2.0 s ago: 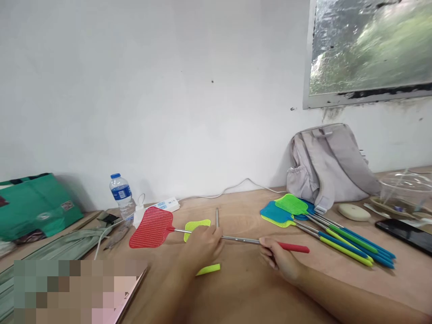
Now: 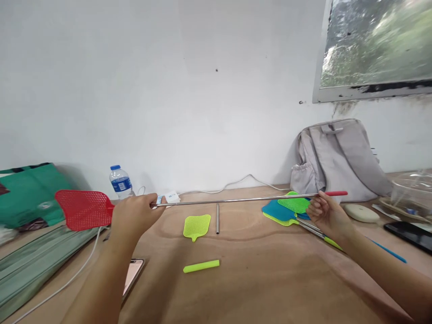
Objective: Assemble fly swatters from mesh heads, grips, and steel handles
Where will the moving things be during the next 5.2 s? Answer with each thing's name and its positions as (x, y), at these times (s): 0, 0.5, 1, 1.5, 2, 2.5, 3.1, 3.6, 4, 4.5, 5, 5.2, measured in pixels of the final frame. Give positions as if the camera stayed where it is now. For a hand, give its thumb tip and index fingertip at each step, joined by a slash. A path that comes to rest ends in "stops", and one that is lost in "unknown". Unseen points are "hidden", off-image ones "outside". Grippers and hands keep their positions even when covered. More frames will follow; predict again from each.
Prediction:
red telescopic fly swatter: (203, 202) (223, 206) (226, 214) (234, 214) (215, 210) (208, 210) (221, 203) (225, 211) (226, 213) (237, 209) (247, 213) (251, 213)
left hand: (164, 200)/(153, 210) (165, 201)/(158, 213) (168, 206)/(165, 214) (163, 209)/(162, 215) (154, 207)/(153, 213) (137, 212)/(128, 221) (154, 203)/(148, 197) (90, 192)/(91, 201) (117, 210)/(112, 205) (156, 204)/(152, 199) (192, 208)/(188, 205) (201, 212)/(197, 207)
right hand: (315, 194)/(319, 205) (287, 222)/(282, 205) (298, 216)/(306, 223) (299, 215)/(306, 221) (300, 216)/(301, 220) (312, 209)/(317, 209) (326, 209)/(334, 216) unknown

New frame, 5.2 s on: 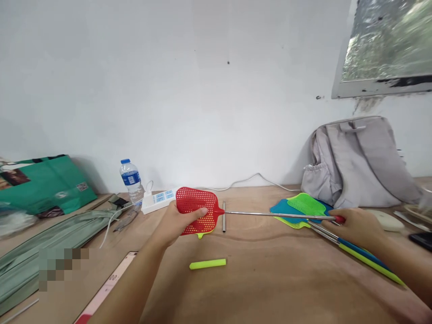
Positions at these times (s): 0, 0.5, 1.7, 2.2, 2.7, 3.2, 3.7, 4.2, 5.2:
red telescopic fly swatter: (261, 213) (265, 221) (277, 248) (298, 231) (334, 222) (347, 233) stops
neon yellow grip: (208, 264) (208, 264) (208, 264) (211, 263) (213, 261) (219, 230) (211, 232) (225, 241) (261, 255)
telescopic steel handle: (224, 219) (224, 219) (224, 219) (224, 219) (224, 219) (224, 219) (226, 219) (266, 225) (300, 239)
left hand: (209, 209)/(205, 204) (231, 219)/(224, 213) (266, 246)/(258, 240) (218, 253)/(217, 239) (209, 263)/(217, 258) (217, 239)/(218, 235) (211, 225)/(209, 224) (225, 232)/(221, 229) (266, 263)/(258, 253)
right hand: (319, 220)/(337, 229) (313, 224)/(330, 232) (305, 247)/(321, 255) (333, 251)/(325, 244) (362, 232)/(349, 235) (276, 260)/(271, 257) (227, 229)/(228, 230) (262, 216)/(265, 217) (279, 234)/(272, 233)

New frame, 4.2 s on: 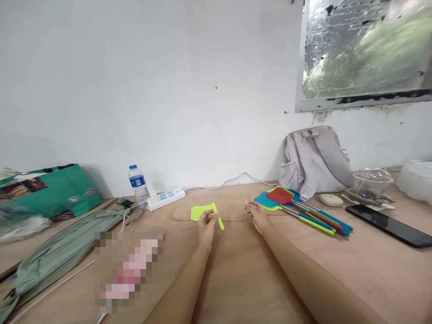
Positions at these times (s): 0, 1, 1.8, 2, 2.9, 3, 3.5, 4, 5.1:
neon yellow mesh head: (200, 212) (200, 212) (200, 212) (200, 212) (200, 212) (200, 212) (200, 212) (203, 211) (215, 213)
neon yellow grip: (219, 219) (244, 225) (240, 229) (244, 231) (261, 233) (260, 234) (245, 227) (245, 231) (259, 228)
telescopic steel handle: (248, 206) (260, 203) (260, 217) (263, 218) (267, 222) (266, 223) (254, 213) (243, 209) (237, 222)
left hand: (219, 213)/(215, 212) (247, 230)/(243, 226) (240, 233)/(241, 230) (244, 236)/(245, 233) (259, 240)/(256, 240) (259, 241)/(257, 240) (246, 230)/(243, 225) (201, 222)/(199, 210) (209, 225)/(210, 211)
right hand: (246, 202)/(249, 204) (253, 207)/(250, 209) (269, 200)/(270, 207) (276, 202)/(278, 213) (271, 209)/(275, 222) (269, 210)/(275, 223) (245, 213)/(246, 222) (235, 224)/(241, 225) (254, 231)/(251, 230)

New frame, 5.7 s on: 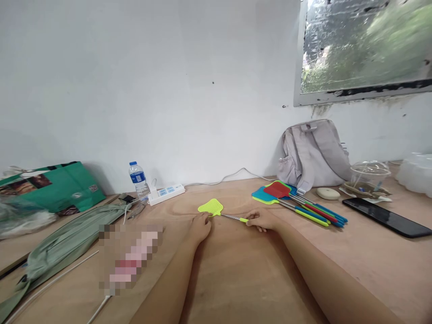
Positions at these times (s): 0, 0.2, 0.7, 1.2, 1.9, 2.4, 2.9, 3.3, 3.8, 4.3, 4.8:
neon yellow mesh head: (211, 207) (211, 207) (209, 209) (212, 212) (210, 212) (206, 213) (208, 219) (212, 221) (207, 214) (195, 213) (208, 223)
neon yellow grip: (249, 221) (249, 221) (250, 222) (251, 223) (250, 222) (252, 220) (255, 218) (256, 219) (251, 217) (251, 215) (276, 213)
telescopic steel handle: (231, 217) (231, 217) (231, 216) (232, 218) (232, 218) (233, 217) (238, 218) (241, 221) (234, 216) (230, 217) (248, 221)
left hand: (208, 222)/(213, 215) (209, 222)/(213, 215) (213, 224)/(218, 219) (212, 223)/(214, 216) (208, 218)/(203, 208) (208, 216)/(198, 206) (214, 223)/(214, 215) (219, 226)/(217, 218) (211, 213)/(193, 200) (220, 220)/(221, 217) (236, 226)/(241, 222)
right hand: (248, 225)/(242, 223) (247, 225)/(242, 222) (248, 225)/(242, 222) (248, 228)/(243, 225) (248, 229)/(243, 225) (248, 226)/(244, 220) (252, 219)/(254, 219) (253, 221)/(258, 220) (247, 219)/(251, 219) (247, 214)/(252, 213) (252, 205)/(255, 219)

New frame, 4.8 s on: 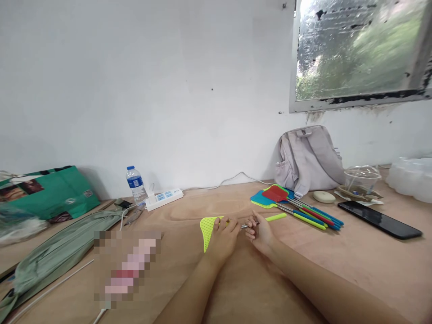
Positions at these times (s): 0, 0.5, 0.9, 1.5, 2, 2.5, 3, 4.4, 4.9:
neon yellow mesh head: (209, 228) (203, 223) (192, 222) (189, 222) (188, 222) (201, 224) (217, 224) (224, 229) (211, 222)
neon yellow grip: (275, 217) (286, 207) (294, 204) (308, 207) (312, 207) (335, 207) (335, 214) (352, 226) (365, 225)
telescopic steel handle: (248, 225) (250, 217) (250, 216) (256, 218) (259, 218) (272, 219) (274, 220) (291, 228) (291, 227)
left hand: (237, 231)/(241, 226) (232, 225)/(236, 224) (222, 224)/(226, 225) (216, 227)/(220, 230) (215, 228)/(218, 232) (230, 227)/(231, 228) (222, 226)/(211, 205) (231, 228)/(223, 214) (241, 231)/(245, 227)
right hand: (252, 209)/(255, 223) (267, 197)/(269, 216) (274, 193)/(278, 212) (284, 199)/(291, 214) (287, 199)/(295, 214) (272, 207)/(271, 219) (274, 207)/(268, 218) (261, 216)/(265, 224) (255, 222)/(259, 225)

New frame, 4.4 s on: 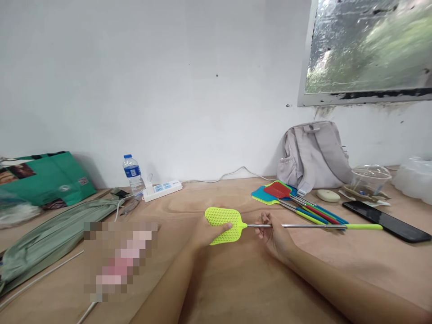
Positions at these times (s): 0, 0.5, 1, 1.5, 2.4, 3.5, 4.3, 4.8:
neon yellow mesh head: (224, 224) (210, 216) (190, 211) (166, 206) (151, 213) (134, 209) (142, 208) (136, 209)
neon yellow grip: (365, 227) (380, 226) (380, 228) (390, 206) (373, 215) (312, 193) (325, 193) (324, 200)
telescopic steel handle: (296, 226) (295, 225) (285, 223) (272, 209) (257, 213) (229, 201) (237, 199) (235, 204)
left hand: (231, 223)/(223, 208) (242, 227)/(245, 223) (217, 221)/(221, 220) (196, 215)/(199, 215) (201, 215)/(205, 216) (188, 208)/(188, 202) (129, 207)/(129, 200) (125, 208)/(124, 201)
right hand: (264, 212)/(267, 220) (257, 218)/(261, 221) (259, 216)/(264, 215) (276, 207)/(281, 204) (267, 210)/(271, 207) (312, 188)/(312, 192) (322, 190)/(335, 191) (323, 191)/(324, 196)

